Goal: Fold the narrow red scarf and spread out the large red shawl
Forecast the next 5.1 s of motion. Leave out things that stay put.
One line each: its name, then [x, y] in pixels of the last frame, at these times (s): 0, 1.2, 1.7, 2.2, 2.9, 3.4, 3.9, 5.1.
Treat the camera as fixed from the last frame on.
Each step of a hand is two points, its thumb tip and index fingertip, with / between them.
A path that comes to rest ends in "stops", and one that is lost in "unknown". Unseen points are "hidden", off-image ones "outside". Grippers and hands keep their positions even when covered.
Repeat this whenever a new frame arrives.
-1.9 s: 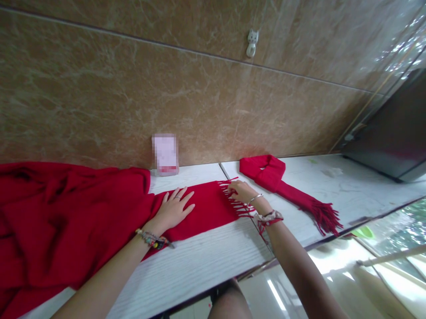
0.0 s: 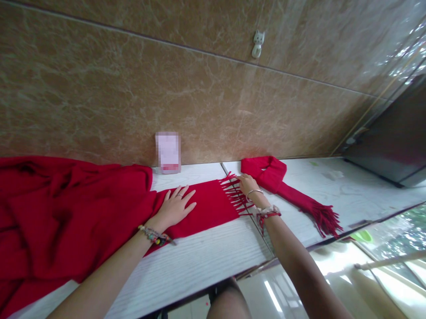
right hand: [240, 182]/[234, 180] [224, 183]/[220, 182] [234, 182]/[231, 179] [230, 188]/[227, 183] [228, 182]/[227, 180] [224, 185]/[223, 176] [240, 183]/[233, 182] [237, 186]/[235, 187]

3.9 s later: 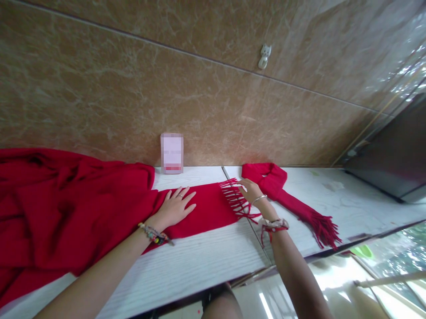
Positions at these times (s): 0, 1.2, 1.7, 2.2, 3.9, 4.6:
right hand: [240, 188]/[234, 186] [237, 191]/[235, 191] [245, 189]/[243, 192] [250, 189]/[247, 197] unknown

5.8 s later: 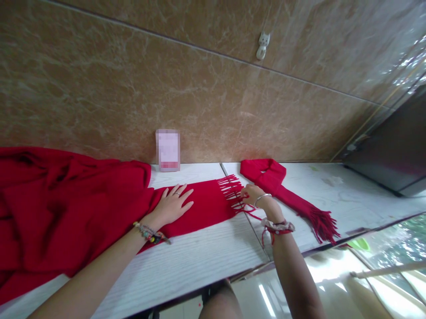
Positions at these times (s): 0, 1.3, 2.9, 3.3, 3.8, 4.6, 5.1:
right hand: [245, 199]/[241, 201] [249, 199]/[243, 202] [258, 204]/[255, 207] [215, 203]/[211, 185] [221, 201]/[219, 189] [205, 191]/[203, 182] [200, 192]/[198, 182]

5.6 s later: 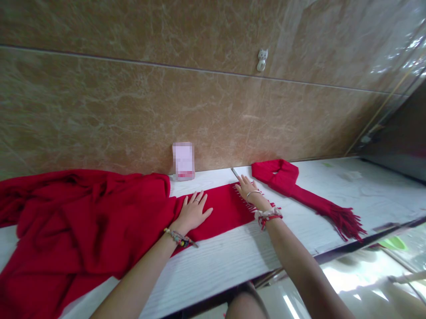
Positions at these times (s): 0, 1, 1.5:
left hand: [211, 209]/[206, 195] [132, 227]/[135, 211] [118, 232]/[119, 216]
right hand: [235, 187]/[233, 180] [227, 197]/[222, 190] [223, 200]/[218, 193]

